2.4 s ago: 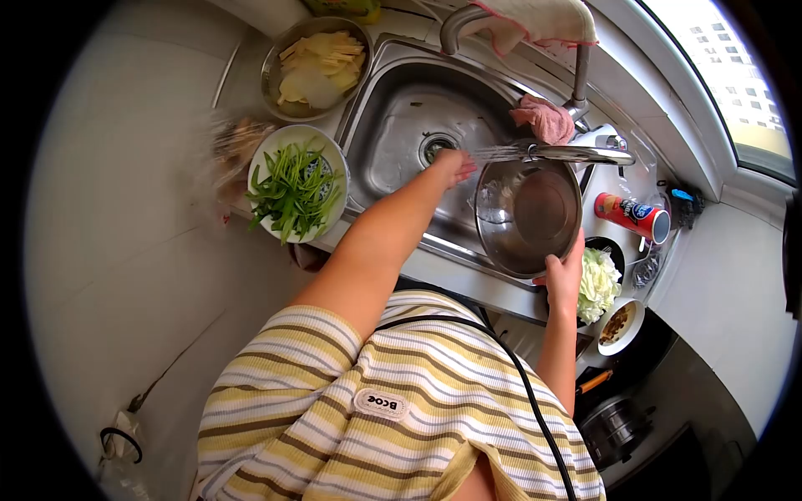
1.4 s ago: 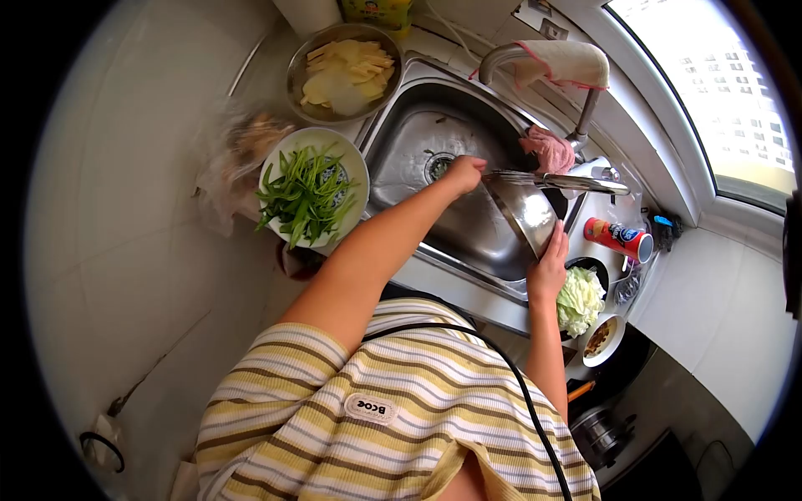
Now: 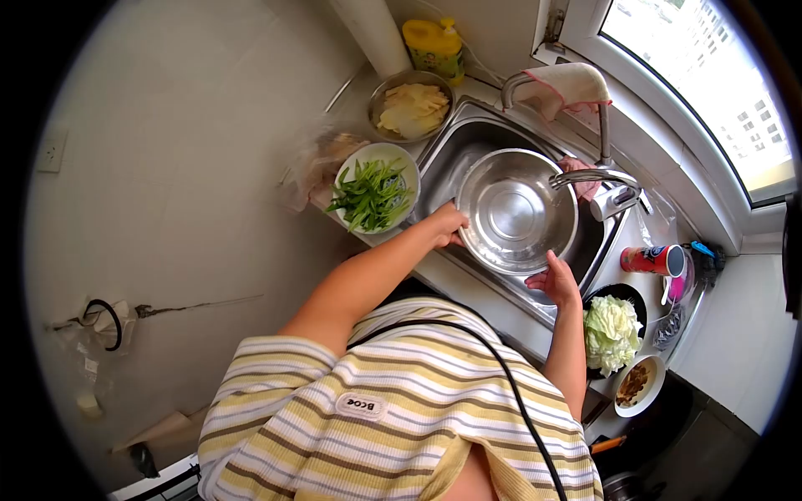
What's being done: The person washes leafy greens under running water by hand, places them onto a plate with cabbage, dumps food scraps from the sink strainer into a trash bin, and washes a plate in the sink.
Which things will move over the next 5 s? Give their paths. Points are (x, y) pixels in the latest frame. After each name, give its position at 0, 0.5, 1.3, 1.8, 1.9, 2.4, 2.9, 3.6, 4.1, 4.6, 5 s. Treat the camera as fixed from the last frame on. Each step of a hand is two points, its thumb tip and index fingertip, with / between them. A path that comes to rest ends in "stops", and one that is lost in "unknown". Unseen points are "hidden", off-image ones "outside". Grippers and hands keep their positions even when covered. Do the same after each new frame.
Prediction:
stainless steel bowl: (516, 210) (547, 257) (562, 269) (552, 267) (552, 273) (538, 479) outside (570, 465) (589, 460) (602, 449) (602, 449)
bunch of leafy greens: (371, 195) (381, 202) (379, 190) (382, 185) (387, 187) (384, 189) (372, 179) (452, 199) (498, 222) (495, 194) (503, 206)
white plate with blue pattern: (377, 188) (377, 188) (377, 188) (377, 188) (377, 188) (377, 188) (379, 183) (470, 220) (519, 254) (515, 210) (510, 199)
left hand: (469, 224)/(475, 206) (384, 176)/(376, 157) (374, 193)/(374, 160) (378, 195)/(385, 163) (379, 203)/(386, 164) (387, 195)/(386, 186) (369, 207)/(382, 215) (428, 247)/(439, 240) (467, 268)/(476, 259) (472, 222)/(474, 218) (470, 211)/(476, 205)
right hand: (548, 252)/(537, 256) (544, 298)/(566, 285) (534, 318)/(571, 312) (532, 318)/(561, 315) (523, 323)/(532, 314) (498, 489)/(501, 485) outside (536, 476)/(538, 471) (561, 477)/(559, 466) (624, 370)/(629, 363) (637, 219)/(651, 211)

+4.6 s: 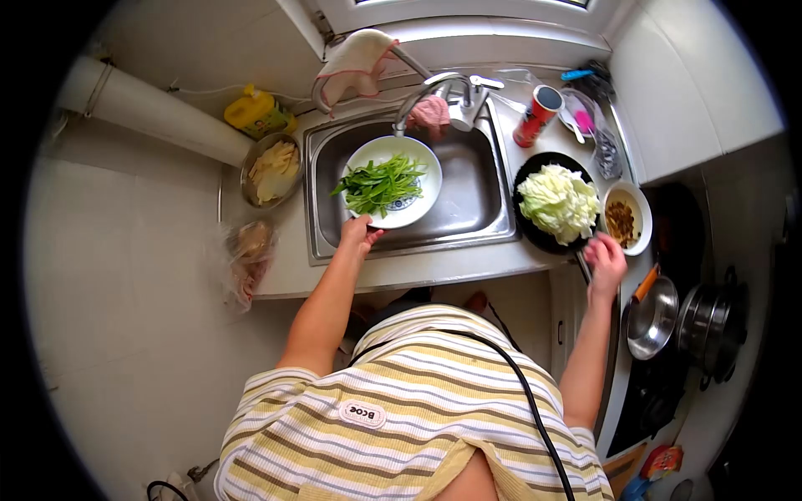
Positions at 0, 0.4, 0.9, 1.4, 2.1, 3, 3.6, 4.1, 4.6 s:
bunch of leafy greens: (380, 184) (385, 182) (401, 185) (405, 196) (410, 199) (412, 170) (393, 167) (413, 173) (413, 172)
white plate with blue pattern: (392, 182) (394, 184) (411, 183) (414, 192) (417, 195) (408, 164) stops
left hand: (372, 218)/(373, 214) (367, 211)/(370, 203) (395, 213)/(395, 206) (405, 223)/(406, 221) (421, 191)/(417, 180) (402, 168)/(404, 158) (387, 165)/(393, 155) (403, 163)/(415, 156) (401, 156)/(415, 151)
right hand: (588, 223)/(589, 214) (498, 105)/(505, 90) (493, 102)/(497, 99) (464, 148)/(462, 148) (429, 201)/(426, 204) (430, 154)/(425, 153) (401, 150)/(399, 150) (417, 145)/(415, 145) (427, 141)/(432, 137)

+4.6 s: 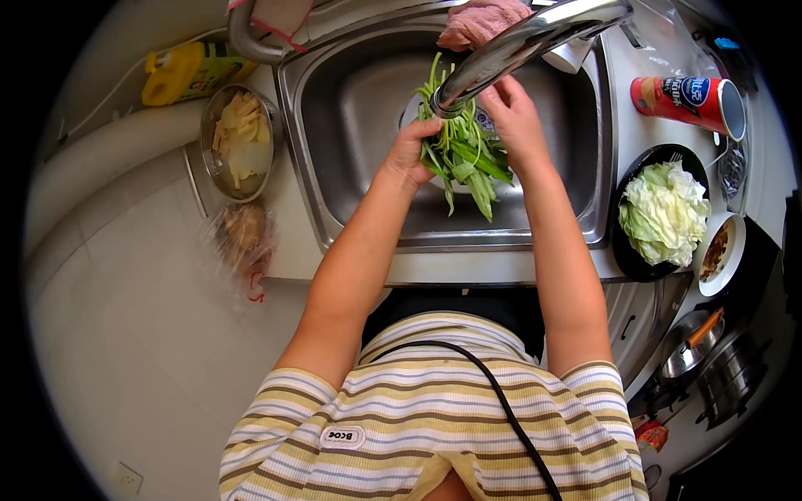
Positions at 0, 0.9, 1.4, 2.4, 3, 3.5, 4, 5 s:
bunch of leafy greens: (461, 145) (447, 161) (460, 161) (446, 156) (465, 149) (469, 143) (434, 142) (467, 149)
left hand: (438, 119)/(462, 100) (459, 146)/(457, 123) (459, 140)/(465, 114) (443, 137)/(457, 116) (446, 122)/(460, 120) (445, 115)/(462, 109) (407, 104)/(429, 105) (421, 115)/(430, 115)
right hand: (487, 87)/(494, 71) (483, 106)/(484, 107) (472, 124)/(475, 123) (487, 117)/(486, 121) (360, 162)/(359, 154) (480, 122)/(481, 110) (465, 106)/(454, 105) (484, 124)/(465, 112)

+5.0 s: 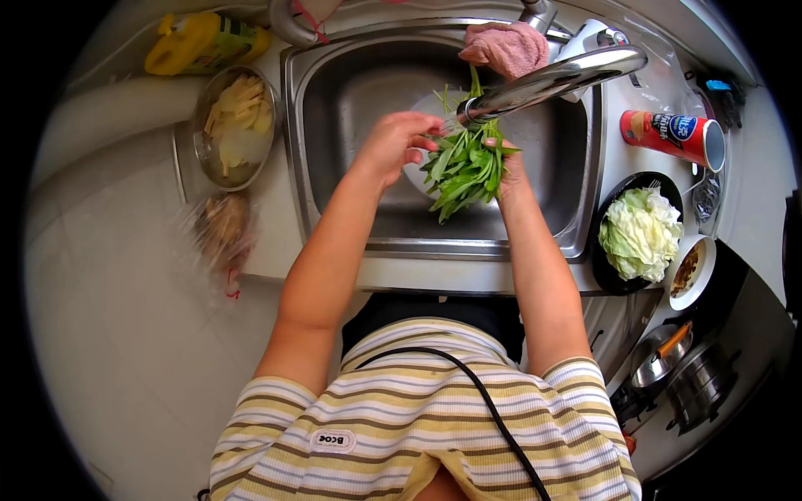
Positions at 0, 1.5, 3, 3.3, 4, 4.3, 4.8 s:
bunch of leafy greens: (466, 160) (431, 169) (379, 169) (385, 167) (355, 173) (363, 169) (363, 180)
left hand: (433, 123)/(439, 124) (438, 157)/(446, 134) (378, 156)/(388, 137) (385, 148)/(388, 135) (352, 166)/(361, 138) (363, 162)/(368, 134) (366, 165)/(374, 148)
right hand: (487, 138)/(468, 125) (437, 127)/(449, 123) (413, 167)/(411, 160) (410, 161)/(410, 157) (370, 133)/(372, 128) (379, 131)/(383, 124) (395, 152)/(399, 151)

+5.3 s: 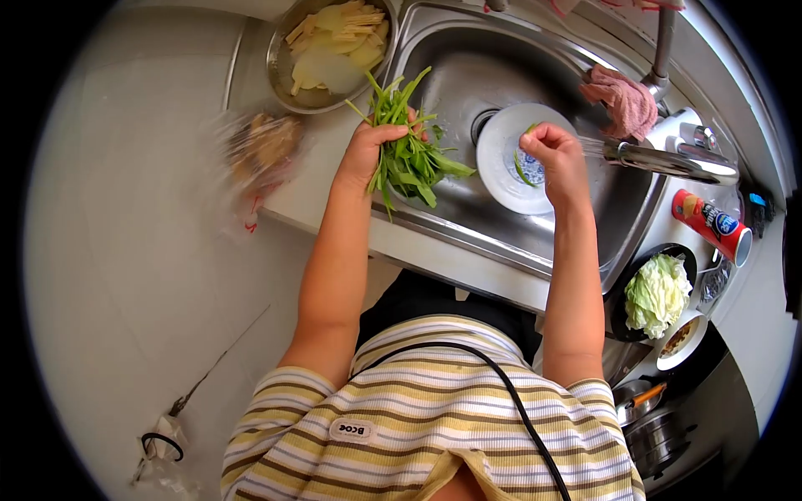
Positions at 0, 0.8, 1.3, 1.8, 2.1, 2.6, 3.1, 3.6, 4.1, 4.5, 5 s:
bunch of leafy greens: (403, 148) (495, 179) (460, 187) (464, 148) (540, 163) (577, 175) (582, 169) (577, 165) (574, 169) (574, 161) (559, 147)
left hand: (403, 130)/(412, 115) (510, 166)/(520, 161) (478, 166)/(487, 166) (435, 123)/(471, 104) (524, 132)/(541, 124) (580, 133)/(597, 142) (586, 123)/(595, 136) (562, 118)/(577, 129) (546, 126)/(562, 132) (543, 114)/(560, 115) (537, 107)/(542, 110)
right hand: (517, 141)/(522, 143) (542, 141)/(541, 134) (511, 129)/(509, 131) (529, 156)/(522, 154) (590, 174)/(585, 161) (621, 197)/(617, 198) (627, 206)/(620, 210) (601, 195)/(608, 191) (621, 186)/(621, 186) (612, 222)/(617, 213) (579, 216)/(585, 218)

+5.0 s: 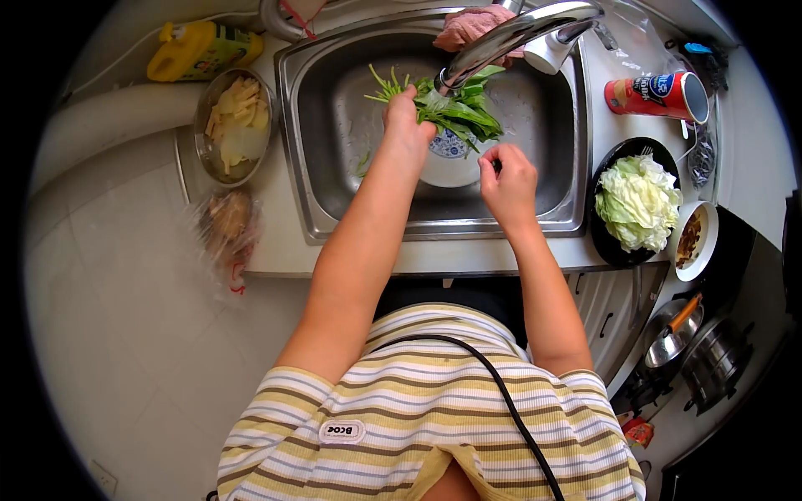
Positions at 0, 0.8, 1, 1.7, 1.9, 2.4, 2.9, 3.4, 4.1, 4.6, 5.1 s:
bunch of leafy greens: (454, 109) (450, 130) (464, 130) (436, 140) (419, 132) (429, 147) (427, 163) (611, 237) (683, 239) (672, 213) (677, 221)
faucet lever handle: (604, 34) (604, 34) (604, 34) (592, 15) (603, 20) (612, 21) stops
left hand: (413, 85)/(421, 85) (458, 115)/(458, 102) (476, 104)/(465, 86) (440, 122)/(433, 105) (425, 117)/(419, 106) (418, 115)/(416, 105) (433, 139)/(432, 127) (654, 211)/(647, 205) (676, 229)/(683, 211) (668, 192)/(666, 186) (654, 158)/(646, 151)
right hand: (483, 161)/(489, 161) (523, 152)/(519, 155) (577, 71)/(568, 71) (598, 28)/(589, 31) (585, 54)/(582, 50) (474, 194)/(499, 148) (514, 215)/(519, 199) (654, 313)/(685, 289) (682, 254)/(699, 239) (649, 226)/(674, 210) (657, 237)/(682, 225)

